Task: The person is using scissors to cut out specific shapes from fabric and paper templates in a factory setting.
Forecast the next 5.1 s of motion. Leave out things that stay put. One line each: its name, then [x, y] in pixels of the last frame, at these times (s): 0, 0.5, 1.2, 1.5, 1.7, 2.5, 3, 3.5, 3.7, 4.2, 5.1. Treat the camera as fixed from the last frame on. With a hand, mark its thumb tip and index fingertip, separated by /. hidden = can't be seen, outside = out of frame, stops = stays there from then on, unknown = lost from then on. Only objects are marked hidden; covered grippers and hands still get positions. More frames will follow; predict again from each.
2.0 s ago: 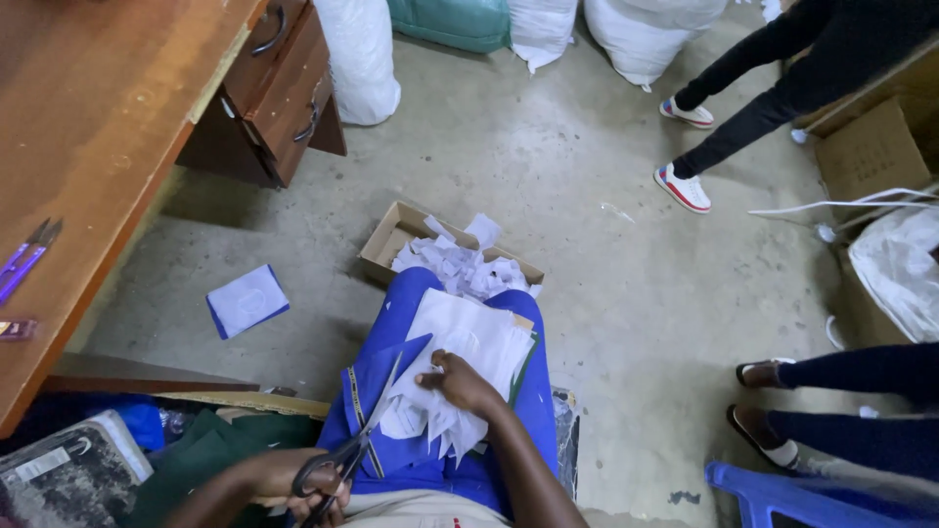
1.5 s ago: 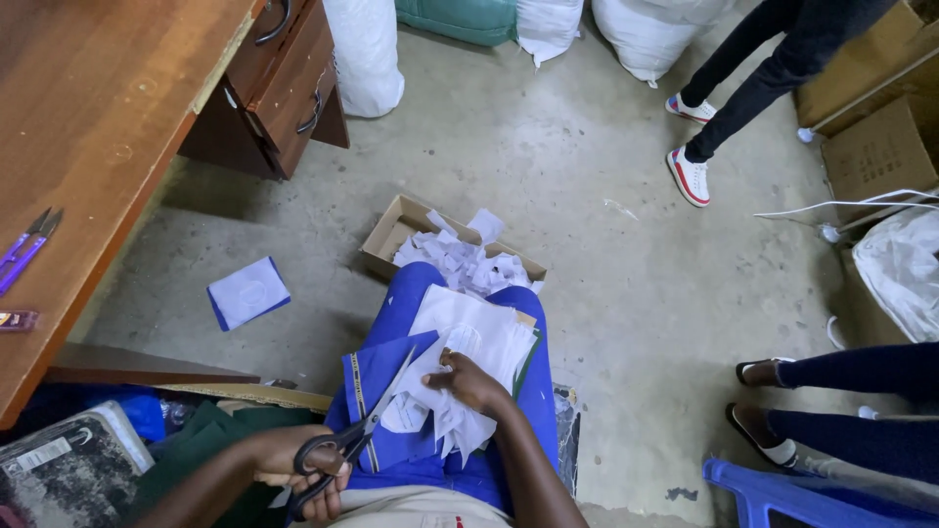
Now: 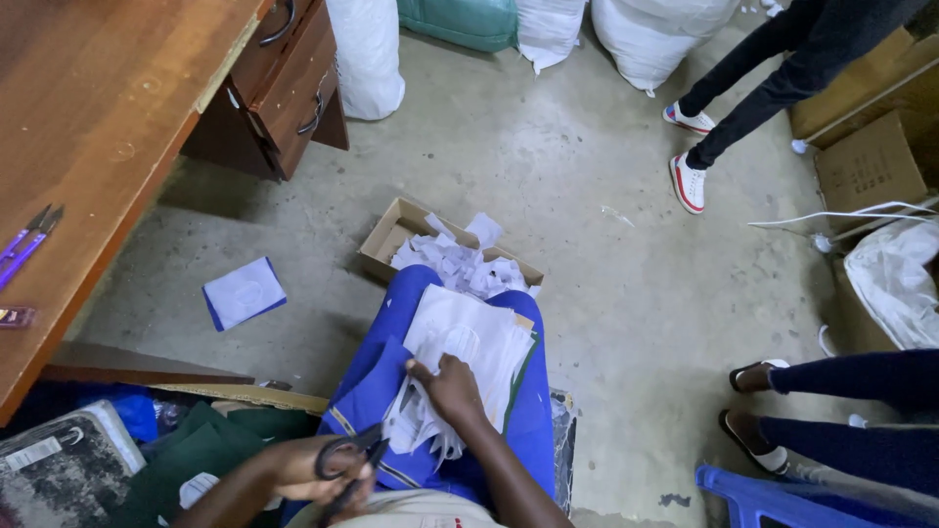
black-handled scissors: [376, 440] [390, 422] [376, 413] [377, 404] [379, 402] [348, 319] [325, 342] [358, 321] [339, 354] [313, 354] [391, 353]
blue fabric piece with white patch: [379, 399] [393, 372] [410, 348] [406, 350] [401, 349] [394, 380] [412, 382] [422, 382] [403, 395] [197, 518] [197, 518]
bunch of white backing scraps: [425, 421] [434, 373] [429, 397] [426, 402] [428, 405] [446, 413] [483, 439] [493, 429] [498, 430] [484, 432] [488, 447]
left hand: [371, 471]/[365, 490] [380, 472]/[385, 487] [377, 451]/[373, 472] [376, 444]/[375, 463] [375, 445]/[372, 463] [371, 360]/[360, 352] [355, 373]/[350, 357] [377, 366]/[360, 339] [347, 397]/[355, 366] [332, 375]/[327, 372] [414, 389]/[411, 393]
right hand: [406, 356]/[440, 380] [445, 374]/[436, 365] [423, 349]/[422, 348] [416, 357]/[416, 350] [419, 362]/[418, 361] [452, 392]/[436, 355] [520, 352]/[493, 367] [474, 375]/[466, 370] [483, 374]/[471, 378] [486, 380]/[468, 376] [447, 403]/[457, 387]

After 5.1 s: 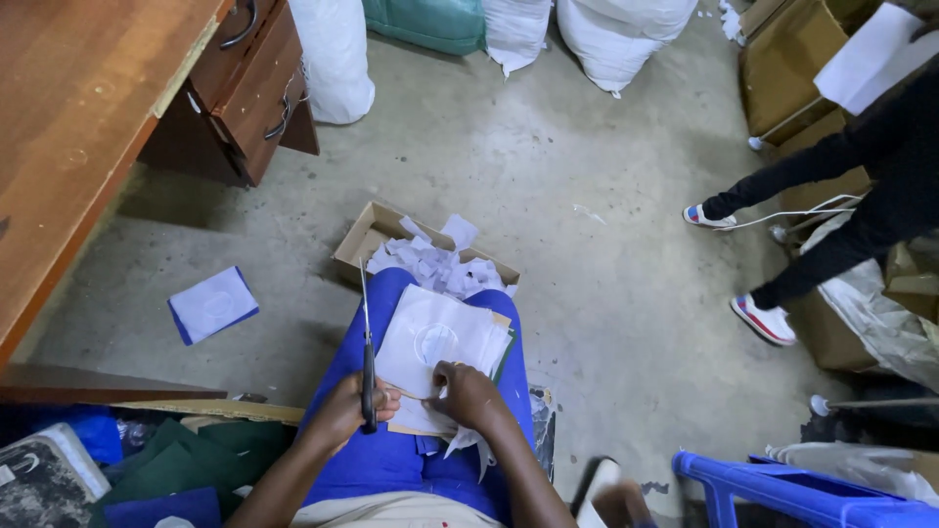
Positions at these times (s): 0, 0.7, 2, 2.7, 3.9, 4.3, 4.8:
black-handled scissors: [368, 356] [353, 350] [400, 319] [414, 319] [358, 319] [326, 482] [347, 456]
bunch of white backing scraps: [469, 444] [464, 440] [481, 425] [468, 454] [428, 432] [427, 440] [424, 440]
tan fabric piece with white backing: [437, 345] [433, 348] [451, 349] [461, 365] [427, 358] stops
left hand: [393, 391]/[390, 395] [379, 375]/[386, 383] [410, 370]/[403, 350] [443, 365]/[430, 354] [362, 350]/[341, 344] [317, 513]/[306, 522] [349, 496]/[340, 510]
right hand: [427, 403]/[436, 386] [425, 397]/[436, 386] [456, 367]/[466, 364] [420, 393]/[429, 401] [420, 357]/[425, 366] [418, 360]/[422, 377] [415, 355]/[413, 377]

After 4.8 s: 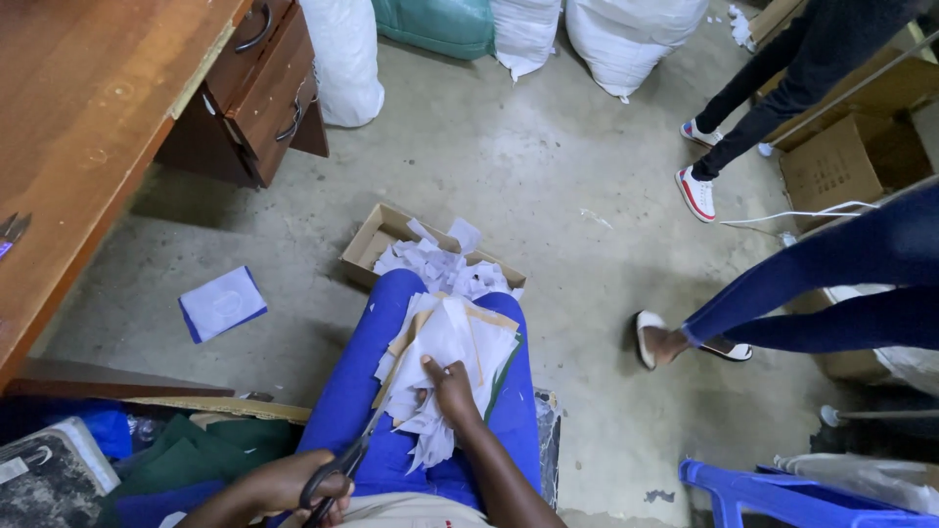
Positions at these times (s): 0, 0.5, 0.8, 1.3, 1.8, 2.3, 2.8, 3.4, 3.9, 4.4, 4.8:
black-handled scissors: [354, 452] [373, 432] [382, 420] [391, 398] [324, 412] [373, 451] [355, 430] [349, 411] [376, 414] [418, 417] [399, 421]
bunch of white backing scraps: [430, 439] [433, 440] [434, 445] [438, 449] [436, 425] [491, 420] [432, 394] [416, 406] [436, 406] [459, 405] [443, 404]
tan fabric piece with white backing: [430, 356] [427, 355] [425, 352] [421, 349] [400, 366] [429, 364] [403, 349] [390, 359] [402, 360] [435, 344] [414, 363]
left hand: [355, 491]/[347, 505] [380, 468]/[371, 492] [389, 452]/[388, 472] [396, 434]/[401, 450] [314, 439]/[298, 459] [345, 492]/[329, 503] [365, 467]/[360, 490] [352, 447]/[350, 464] [372, 457]/[369, 482] [417, 448]/[427, 473] [404, 456]/[405, 479]
right hand: [423, 354]/[420, 375] [422, 359]/[422, 380] [415, 368]/[421, 388] [410, 375]/[434, 393] [444, 353]/[436, 360] [468, 338]/[485, 364] [417, 329]/[426, 332] [388, 337]/[393, 350] [421, 330]/[437, 341] [443, 335]/[467, 330] [422, 338]/[453, 336]

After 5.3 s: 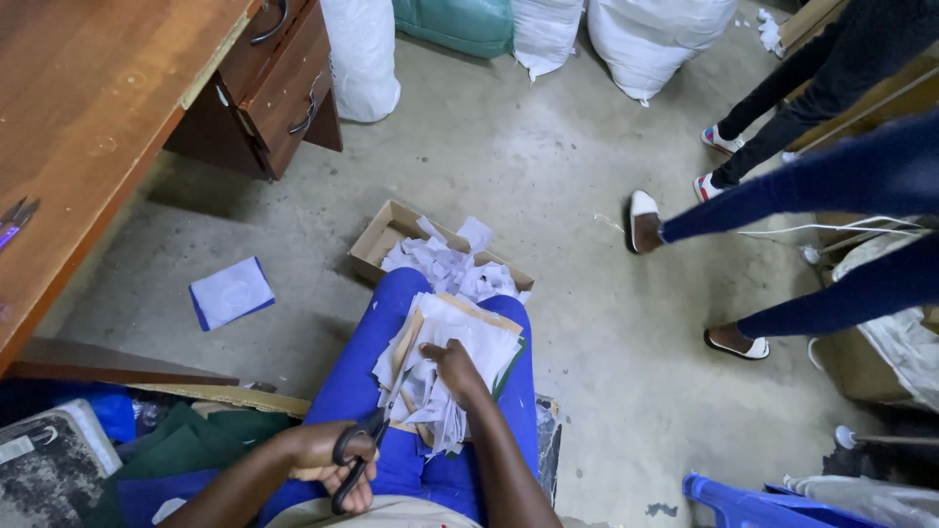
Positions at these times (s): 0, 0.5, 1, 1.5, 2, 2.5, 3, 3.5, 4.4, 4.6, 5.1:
black-handled scissors: [379, 421] [386, 416] [395, 405] [347, 420] [360, 447] [353, 421] [357, 436] [315, 436] [343, 427] [365, 418] [370, 404]
bunch of white backing scraps: [439, 411] [441, 411] [443, 420] [440, 433] [457, 422] [432, 422] [438, 456] [435, 454] [425, 401] stops
tan fabric piece with white backing: [408, 364] [409, 364] [404, 361] [402, 370] [408, 369] [377, 374] [370, 382] [369, 395] [380, 363] [387, 362] [387, 353]
left hand: [373, 459]/[372, 484] [388, 450]/[384, 472] [392, 432]/[403, 457] [338, 457]/[313, 470] [334, 500]/[327, 516] [340, 459]/[340, 489] [351, 463]/[347, 492] [326, 462]/[327, 461] [332, 468]/[328, 494] [363, 450]/[365, 478] [375, 434]/[374, 458]
right hand: [422, 344]/[440, 347] [422, 346]/[451, 343] [419, 354]/[450, 349] [433, 376]/[428, 375] [436, 344]/[446, 347] [403, 359]/[404, 347] [403, 382]/[428, 367] [429, 368]/[403, 393] [404, 347]/[417, 357] [412, 349]/[431, 354] [407, 353]/[419, 345]

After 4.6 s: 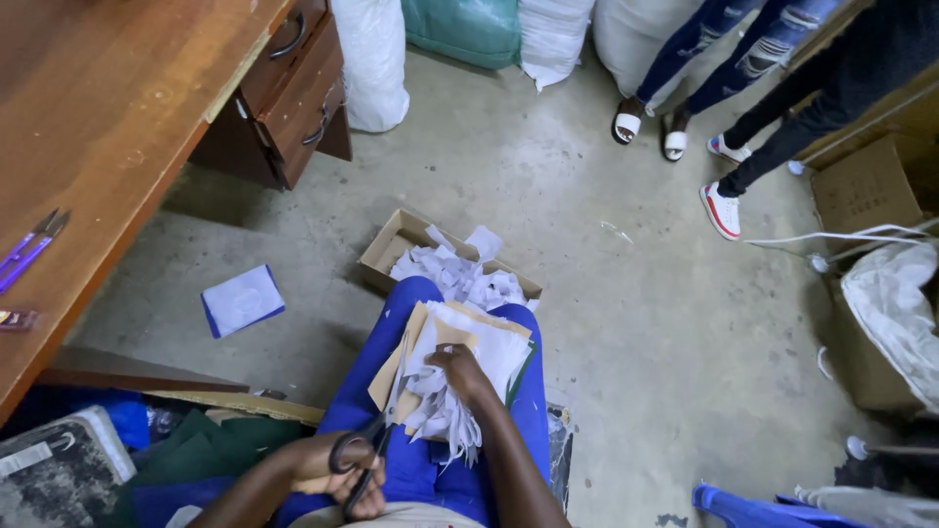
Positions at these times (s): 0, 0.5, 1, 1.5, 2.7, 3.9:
black-handled scissors: [381, 425] [386, 412] [387, 408] [375, 409] [340, 445] [377, 422]
bunch of white backing scraps: [442, 412] [441, 413] [448, 427] [446, 427] [450, 447] [448, 437]
tan fabric piece with white backing: [402, 370] [401, 360] [405, 358] [403, 362] [401, 385] [392, 389]
left hand: [380, 458]/[382, 485] [392, 441]/[391, 465] [386, 435]/[386, 460] [378, 441]/[361, 459] [318, 488]/[311, 505] [365, 457]/[372, 482]
right hand: [425, 356]/[445, 361] [422, 361]/[432, 352] [423, 377]/[429, 367] [430, 385]/[434, 349] [415, 376]/[432, 368] [412, 381]/[415, 389]

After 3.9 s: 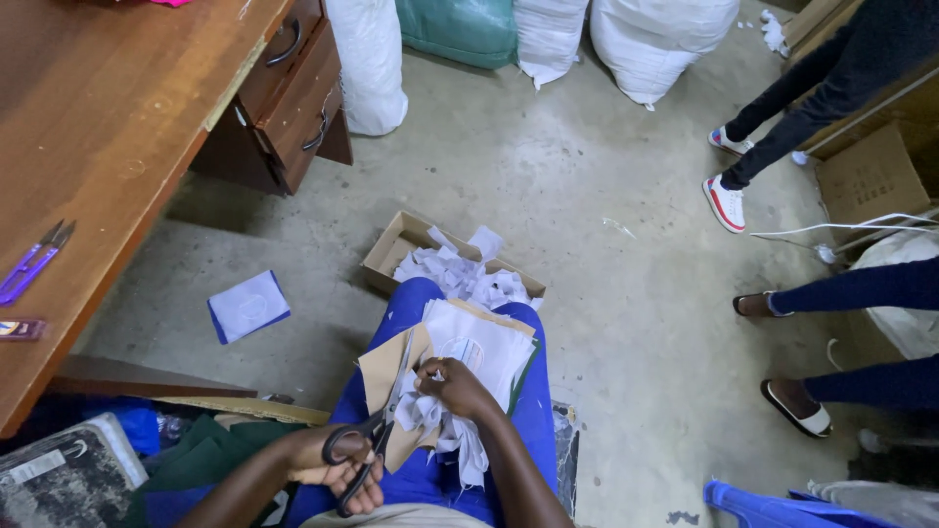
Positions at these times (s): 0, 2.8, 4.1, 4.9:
black-handled scissors: [383, 421] [261, 402] [408, 283] [417, 296]
bunch of white backing scraps: [455, 436] [494, 304] hidden hidden
tan fabric piece with white backing: [477, 352] [477, 352] [477, 352] [461, 340]
left hand: [372, 456]/[379, 481] [273, 439]/[273, 413] [403, 326]/[398, 324] [431, 330]/[418, 330]
right hand: [417, 380]/[421, 388] [478, 333]/[475, 317] [408, 374]/[434, 357] [445, 341]/[433, 349]

